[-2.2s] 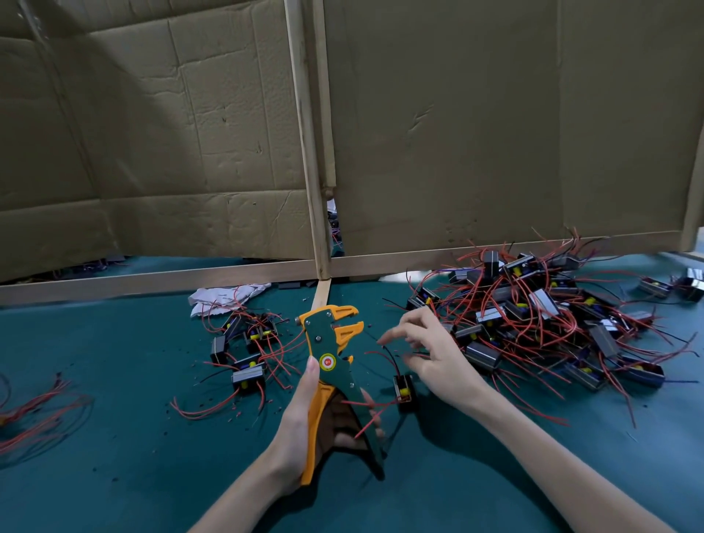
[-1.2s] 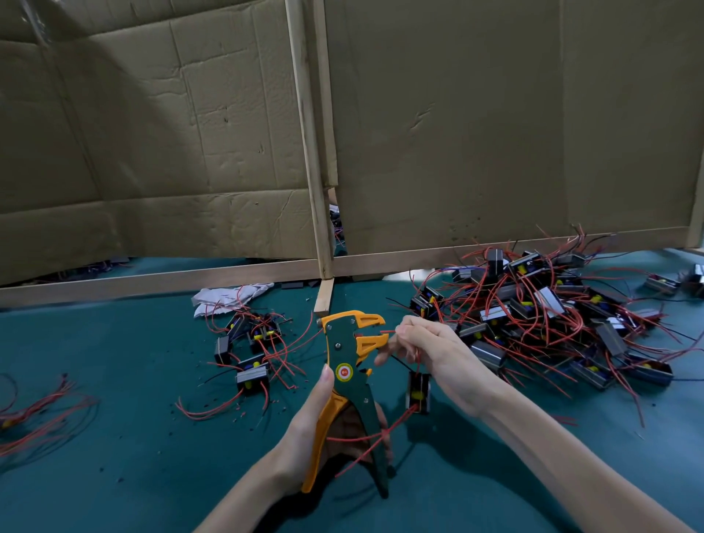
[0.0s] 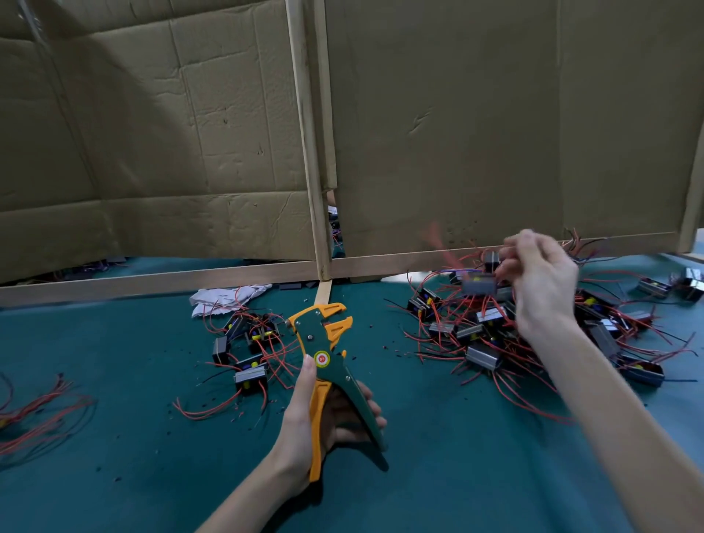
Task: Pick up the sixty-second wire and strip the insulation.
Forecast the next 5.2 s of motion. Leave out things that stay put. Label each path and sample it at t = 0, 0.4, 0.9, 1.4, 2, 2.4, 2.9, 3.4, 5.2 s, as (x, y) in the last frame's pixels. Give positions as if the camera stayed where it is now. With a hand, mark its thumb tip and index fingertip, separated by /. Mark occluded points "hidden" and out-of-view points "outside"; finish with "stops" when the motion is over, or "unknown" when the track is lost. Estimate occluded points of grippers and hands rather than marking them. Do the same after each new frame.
green and orange wire stripper: (328, 371) (324, 371) (323, 371) (319, 370) (300, 364) (299, 364) (316, 366) (342, 378) (348, 385)
black module with red wires: (479, 285) (563, 381) stops
black module with red wires: hidden hidden hidden (339, 331) (370, 372) (384, 372) (402, 370) (421, 369) (413, 365)
left hand: (314, 357)/(373, 402) (311, 358)/(371, 397) (311, 353)/(370, 396) (306, 355)/(369, 391) (294, 355)/(349, 374) (294, 353)/(350, 379) (301, 351)/(359, 386) (323, 341)/(362, 383) (349, 365)/(375, 390)
right hand: (519, 235)/(502, 241) (396, 308)/(386, 289) (336, 340)/(325, 330) (372, 281)/(372, 292) (399, 346)/(381, 318) (365, 361)/(365, 362) (380, 358)/(382, 369) (403, 327)/(416, 344) (393, 319)/(402, 335)

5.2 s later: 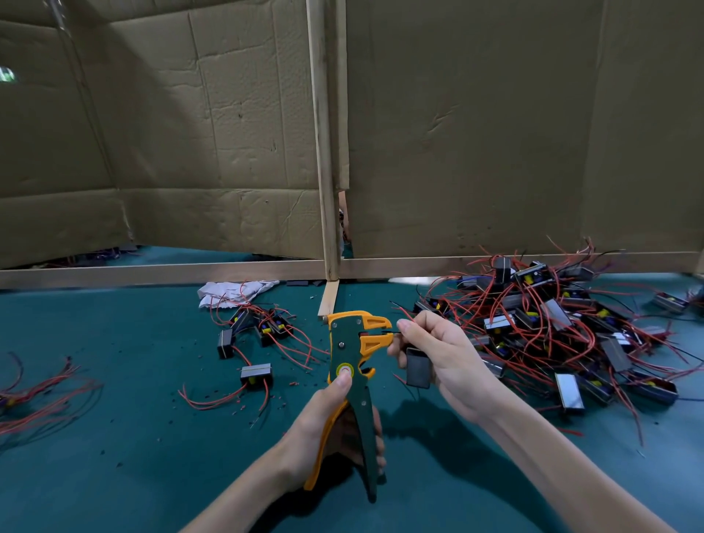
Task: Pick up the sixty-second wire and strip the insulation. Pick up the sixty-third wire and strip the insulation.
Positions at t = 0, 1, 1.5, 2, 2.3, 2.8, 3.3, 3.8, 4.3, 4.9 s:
green and orange wire stripper: (351, 385) (339, 371) (343, 381) (347, 390) (340, 370) (333, 369) (334, 369) (334, 369) (345, 376) (355, 386)
black module with red wires: (418, 368) (502, 280) hidden hidden hidden hidden hidden hidden hidden hidden
black module with red wires: (256, 375) (256, 375) (256, 375) (250, 337) (377, 296) (397, 388) (400, 389) (403, 392) (426, 382) (428, 385)
right hand: (400, 321)/(408, 338) (482, 204)/(491, 213) (259, 340)/(242, 349) (252, 345)/(243, 335) (370, 279)/(369, 287) (387, 382)/(394, 381) (397, 364)/(395, 375) (403, 365)/(395, 369) (411, 339)/(418, 356) (421, 332)/(400, 335)

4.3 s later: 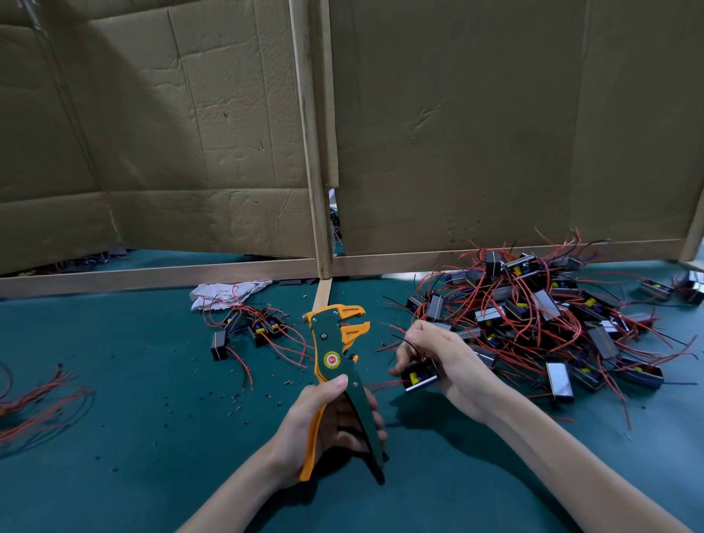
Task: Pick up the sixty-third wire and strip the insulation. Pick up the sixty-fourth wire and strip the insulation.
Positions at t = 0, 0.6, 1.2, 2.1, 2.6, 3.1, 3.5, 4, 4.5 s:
green and orange wire stripper: (339, 373) (349, 383) (352, 384) (348, 380) (351, 386) (343, 381) (331, 368) (319, 363) (307, 363)
black module with red wires: (419, 376) (421, 379) (422, 380) (429, 371) (426, 378) (424, 376) (439, 337) (508, 376) (508, 376)
left hand: (351, 383)/(378, 406) (370, 399)/(387, 424) (376, 403)/(386, 425) (367, 392)/(386, 413) (373, 400)/(387, 421) (367, 404)/(358, 426) (356, 384)/(375, 407) (337, 368)/(367, 392) (325, 364)/(356, 381)
right hand: (404, 333)/(410, 351) (412, 327)/(392, 330) (404, 331)/(400, 340) (406, 326)/(417, 349) (402, 333)/(414, 348) (401, 329)/(410, 347) (425, 291)/(425, 308) (426, 276)/(432, 223) (320, 333)/(317, 351)

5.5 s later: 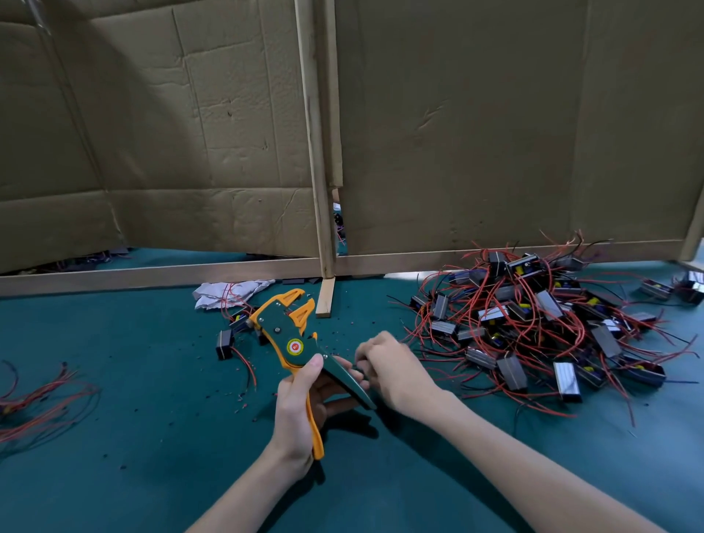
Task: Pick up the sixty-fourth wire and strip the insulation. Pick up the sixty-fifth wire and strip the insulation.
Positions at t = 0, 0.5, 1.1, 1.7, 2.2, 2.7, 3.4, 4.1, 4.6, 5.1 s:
green and orange wire stripper: (303, 356) (304, 355) (335, 366) (343, 374) (340, 369) (343, 373) (335, 375) (323, 361) (282, 355) (275, 357)
black module with red wires: hidden hidden (416, 379) (414, 385) (415, 382) (417, 375) (414, 378) (495, 274) (487, 307) (487, 307)
left hand: (323, 358)/(350, 370) (323, 358)/(351, 371) (352, 376)/(375, 398) (365, 391)/(378, 415) (355, 386)/(377, 406) (364, 386)/(375, 406) (363, 398)/(356, 415) (343, 368)/(368, 387) (312, 355)/(333, 361) (307, 353)/(324, 358)
right hand: (368, 367)/(361, 366) (395, 349)/(394, 347) (404, 321)/(413, 347) (402, 316)/(412, 341) (399, 313)/(411, 335) (396, 308)/(407, 328) (396, 309)/(404, 328) (483, 199)/(492, 208) (310, 340)/(284, 340) (374, 325)/(346, 330)

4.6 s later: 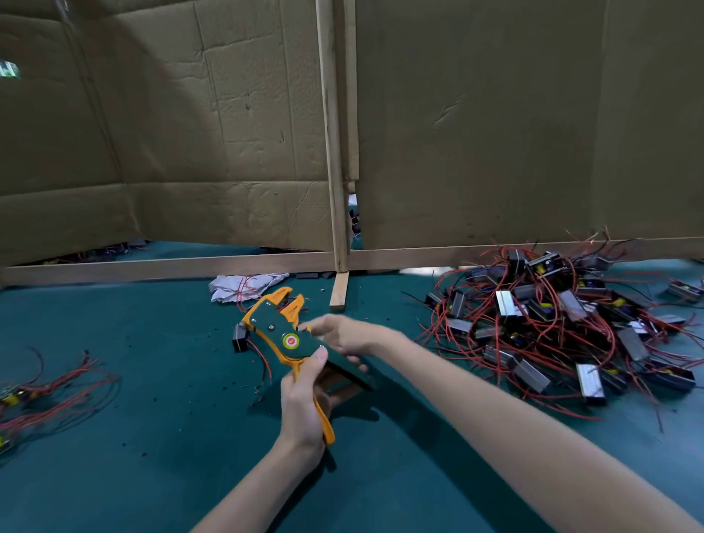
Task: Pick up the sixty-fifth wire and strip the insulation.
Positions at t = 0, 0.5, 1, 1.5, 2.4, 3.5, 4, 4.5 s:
green and orange wire stripper: (299, 349) (292, 351) (292, 349) (303, 348) (309, 345) (363, 375) (362, 376) (349, 362)
black module with red wires: hidden (332, 330) hidden hidden (436, 352) (435, 374) (440, 372) (447, 366)
left hand: (329, 350)/(349, 357) (324, 349)/(341, 354) (314, 347)/(342, 354) (333, 350)/(351, 358) (327, 351)/(357, 361) (388, 391)/(396, 413) (387, 404)/(379, 422) (389, 390)/(398, 389)
right hand: (325, 335)/(299, 335) (389, 322)/(362, 326) (380, 355)/(381, 342) (373, 355)/(370, 361) (418, 320)/(423, 340) (418, 322)/(432, 342) (420, 317)/(431, 340) (432, 301)/(427, 329)

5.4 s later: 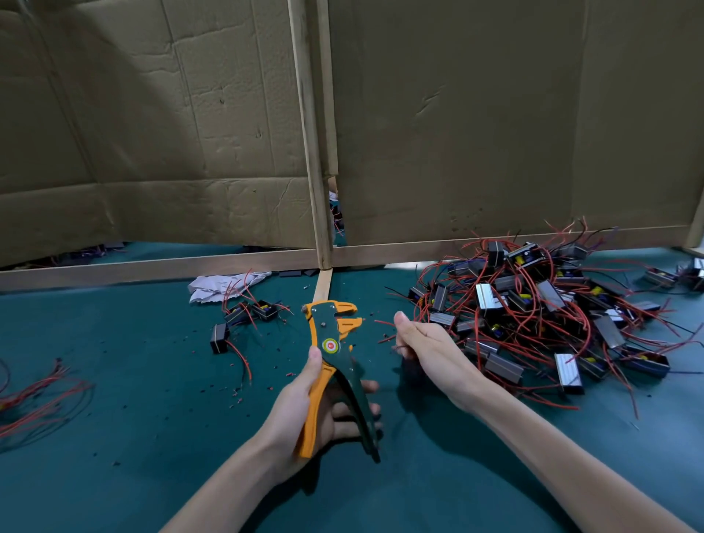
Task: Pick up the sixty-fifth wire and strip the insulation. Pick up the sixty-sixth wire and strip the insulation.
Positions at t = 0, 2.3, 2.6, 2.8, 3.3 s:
green and orange wire stripper: (336, 358) hidden hidden (335, 372) (315, 354)
black module with red wires: (412, 368) (422, 370) (420, 372) (420, 372) (432, 344)
right hand: (395, 311)/(406, 351) (398, 321)/(411, 329) (397, 323)/(405, 336) (396, 323)/(405, 336) (416, 280)/(416, 302)

